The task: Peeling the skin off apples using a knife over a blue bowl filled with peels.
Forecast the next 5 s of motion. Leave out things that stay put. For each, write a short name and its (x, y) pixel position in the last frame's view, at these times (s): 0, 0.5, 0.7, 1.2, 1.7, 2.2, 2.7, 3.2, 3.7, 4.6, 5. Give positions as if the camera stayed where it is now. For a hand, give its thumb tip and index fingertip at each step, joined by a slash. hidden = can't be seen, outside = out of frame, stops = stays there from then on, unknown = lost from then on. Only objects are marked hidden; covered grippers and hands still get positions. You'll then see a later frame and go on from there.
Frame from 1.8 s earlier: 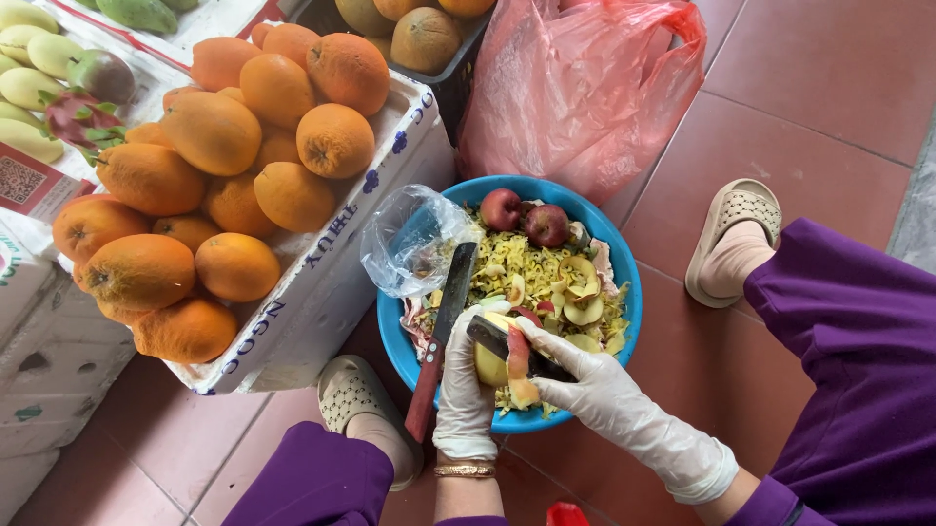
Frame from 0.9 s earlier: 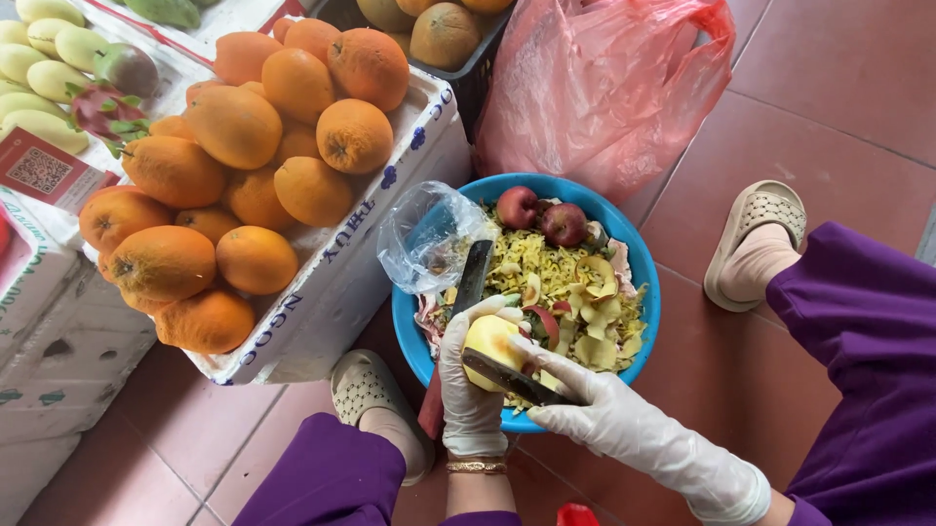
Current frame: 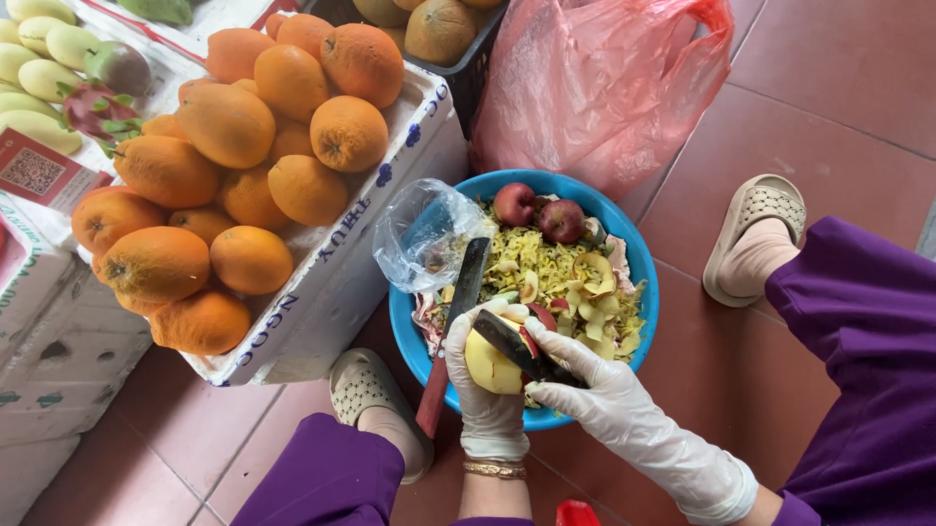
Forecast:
peeled apple: (497, 357) (513, 333) (512, 332) (517, 332) (511, 337) (487, 332) (499, 322) (508, 328) (520, 338) (508, 337) (511, 338)
dark knife with brown wooden handle: (547, 368) (558, 367) (557, 365) (562, 352) (558, 345) (577, 378) (549, 373) (543, 353) (559, 343) (550, 351) (573, 346)
left hand: (490, 333)/(500, 310) (481, 311)/(515, 292) (479, 313)/(509, 292) (482, 317)/(499, 295) (478, 325)/(494, 298) (463, 322)/(484, 286) (456, 309)/(496, 297) (471, 317)/(499, 295) (503, 329)/(513, 296) (470, 325)/(504, 303) (470, 323)/(522, 309)
right hand: (539, 399)/(534, 335) (544, 398)/(546, 314) (548, 397)/(548, 316) (547, 380)/(548, 316) (555, 367)/(544, 315) (567, 338)/(548, 340) (533, 406)/(532, 319) (527, 378)/(540, 299) (547, 334)/(541, 307) (532, 374)/(543, 309) (567, 328)/(550, 289)

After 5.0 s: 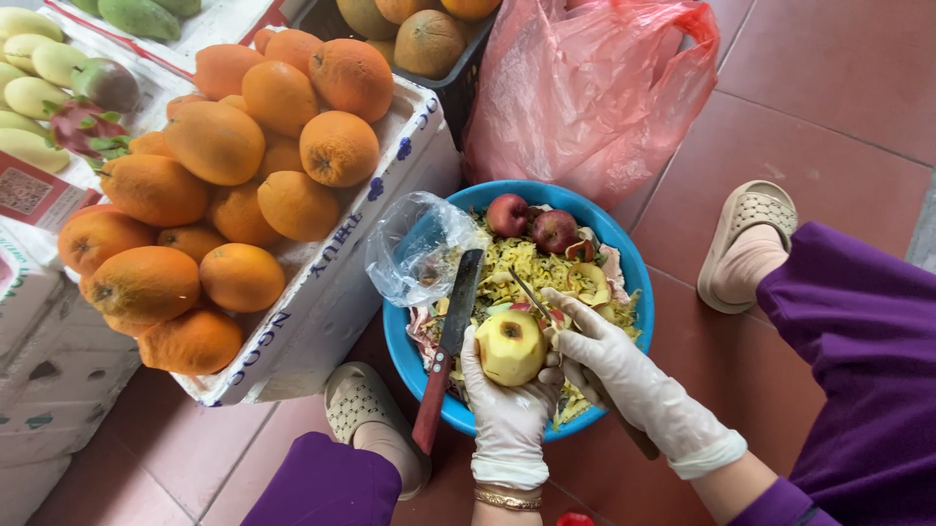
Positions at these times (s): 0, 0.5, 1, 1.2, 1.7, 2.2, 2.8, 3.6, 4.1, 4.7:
peeled apple: (510, 348) (511, 346) (532, 362) (521, 352) (499, 339) (499, 338) (511, 345) (499, 344) (510, 347) (507, 342)
dark knife with brown wooden handle: (573, 357) (556, 367) (574, 342) (587, 348) (588, 382) (547, 384) (547, 371) (558, 371) (560, 370) (601, 380)
left hand: (469, 333)/(522, 318) (475, 337)/(510, 318) (496, 326)/(556, 330) (483, 332)/(516, 320) (456, 326)/(480, 305) (457, 324)/(484, 310) (472, 327)/(500, 317) (455, 331)/(484, 318) (472, 327)/(498, 318) (465, 328)/(488, 310)
right hand: (567, 339)/(550, 298) (535, 399)/(543, 318) (567, 353)/(554, 306) (574, 343)/(556, 301) (570, 383)/(540, 321) (536, 410)/(519, 346) (540, 389)/(523, 345) (551, 396)/(534, 316) (545, 392)/(541, 343) (578, 342)/(570, 298)

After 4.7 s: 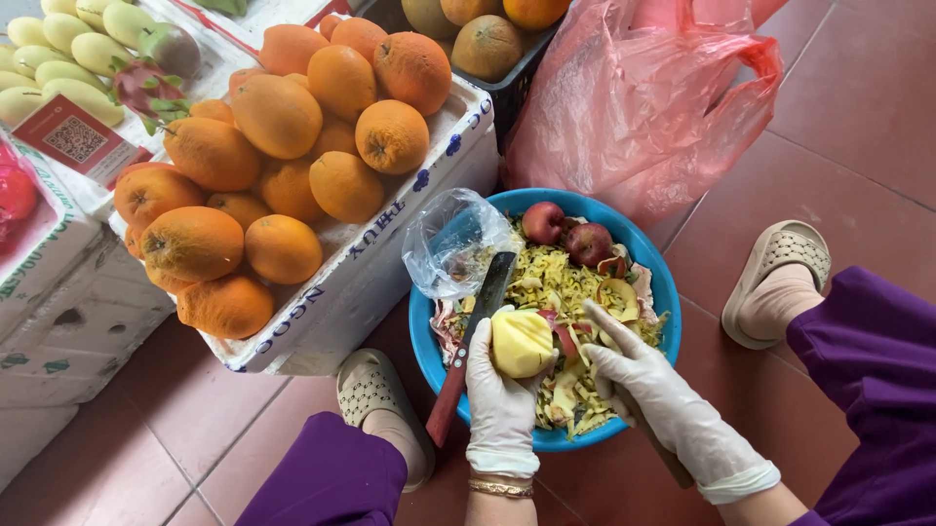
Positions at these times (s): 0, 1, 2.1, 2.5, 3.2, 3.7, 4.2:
dark knife with brown wooden handle: (614, 389) (585, 383) (569, 393) (568, 400) (568, 405) (616, 398) (610, 418)
peeled apple half: hidden hidden hidden hidden hidden (588, 322) (609, 339)
left hand: (482, 326)/(505, 311) (499, 331)/(505, 307) (493, 333)/(511, 305) (540, 345)/(489, 294) (519, 342)/(526, 316) (483, 336)/(501, 300) (488, 330)/(529, 312)
right hand: (595, 349)/(588, 306) (585, 369)/(562, 309) (554, 374)/(556, 310) (555, 376)/(553, 315) (560, 375)/(553, 336) (616, 357)/(590, 369) (592, 397)/(571, 333)

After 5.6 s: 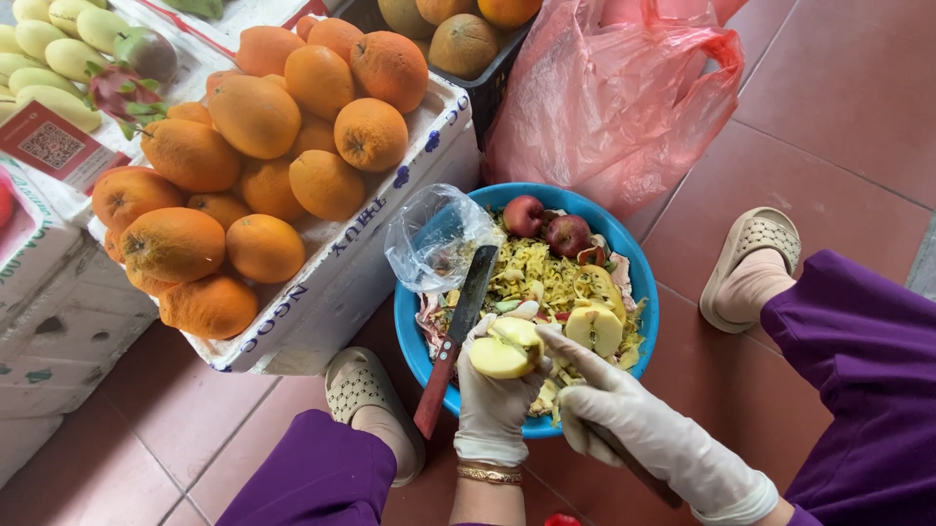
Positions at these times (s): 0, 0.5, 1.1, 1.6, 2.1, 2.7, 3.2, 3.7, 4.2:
dark knife with brown wooden handle: (592, 421) (595, 404) (599, 413) (566, 397) (584, 393) (617, 397) (555, 395) (555, 385) (571, 390)
left hand: (484, 326)/(517, 312) (490, 327)/(519, 312) (489, 325)/(523, 310) (503, 323)/(539, 307) (491, 323)/(536, 314) (495, 319)/(535, 313) (503, 326)/(531, 316) (485, 320)/(525, 316) (483, 315)/(521, 296)
right hand: (570, 398)/(536, 335) (590, 355)/(544, 338) (573, 377)/(553, 324) (544, 431)/(542, 350) (572, 378)/(543, 355) (585, 344)/(565, 327) (539, 428)/(527, 348) (541, 405)/(527, 348) (566, 404)/(544, 342)

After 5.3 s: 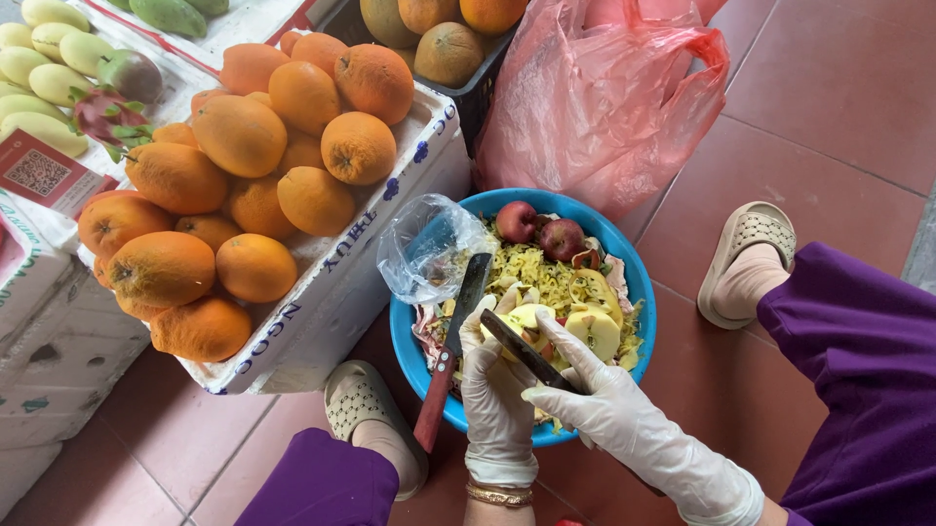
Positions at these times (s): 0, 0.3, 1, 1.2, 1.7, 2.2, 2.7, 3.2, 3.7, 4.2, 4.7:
peeled apple: (521, 330) (519, 330) (515, 340) (514, 343) (516, 364) (518, 348) (509, 343) (518, 337) (517, 336) (517, 350) (470, 345)
dark knife with brown wooden handle: (562, 386) (562, 385) (563, 380) (566, 381) (613, 368) (576, 403) (603, 362) (570, 391) (572, 392) (574, 393) (600, 370)
left hand: (497, 345)/(487, 302) (495, 348)/(484, 305) (526, 370)/(463, 279) (520, 374)/(458, 278) (486, 381)/(470, 281) (472, 327)/(518, 316) (458, 330)/(495, 322) (483, 334)/(506, 313) (516, 352)/(509, 313) (502, 362)/(513, 322) (452, 336)/(469, 314)
right hand: (538, 398)/(540, 316) (543, 391)/(542, 314) (557, 386)/(541, 351) (553, 388)/(544, 353) (596, 334)/(576, 297) (554, 393)/(536, 324) (596, 321)/(555, 326) (552, 371)/(545, 305) (553, 366)/(551, 302) (560, 358)/(538, 311) (584, 325)/(566, 297)

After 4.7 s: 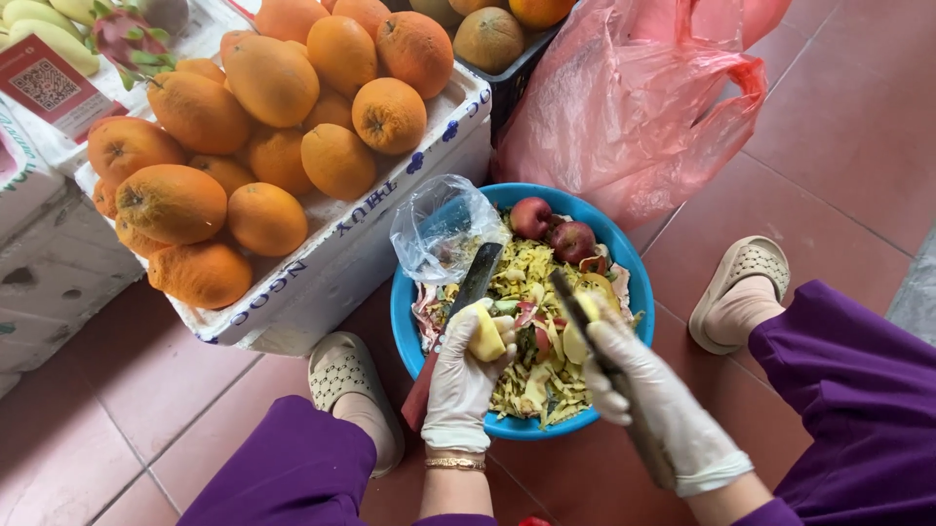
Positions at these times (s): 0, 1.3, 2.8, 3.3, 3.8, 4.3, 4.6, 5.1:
peeled apple: (483, 332) (518, 334) (513, 347) (515, 345) (517, 356) (513, 352) (489, 257) (463, 246)
dark knife with brown wooden handle: (611, 371) (550, 393) (540, 374) (541, 369) (541, 361) (591, 365) (589, 360) (631, 350)
peeled apple wedge: (592, 307) hidden (565, 301) stops
left hand: (467, 320)/(484, 302) (514, 325)/(526, 310) (515, 348)/(508, 335) (508, 343)/(511, 340) (504, 338)/(514, 340) (505, 326)/(536, 330) (482, 248)/(479, 223) (505, 262)/(504, 235)
right hand: (604, 325)/(584, 297) (533, 359)/(538, 308) (527, 396)/(523, 355) (530, 388)/(530, 340) (531, 389)/(526, 347) (579, 321)/(558, 318) (573, 320)/(581, 290) (614, 288)/(610, 276)

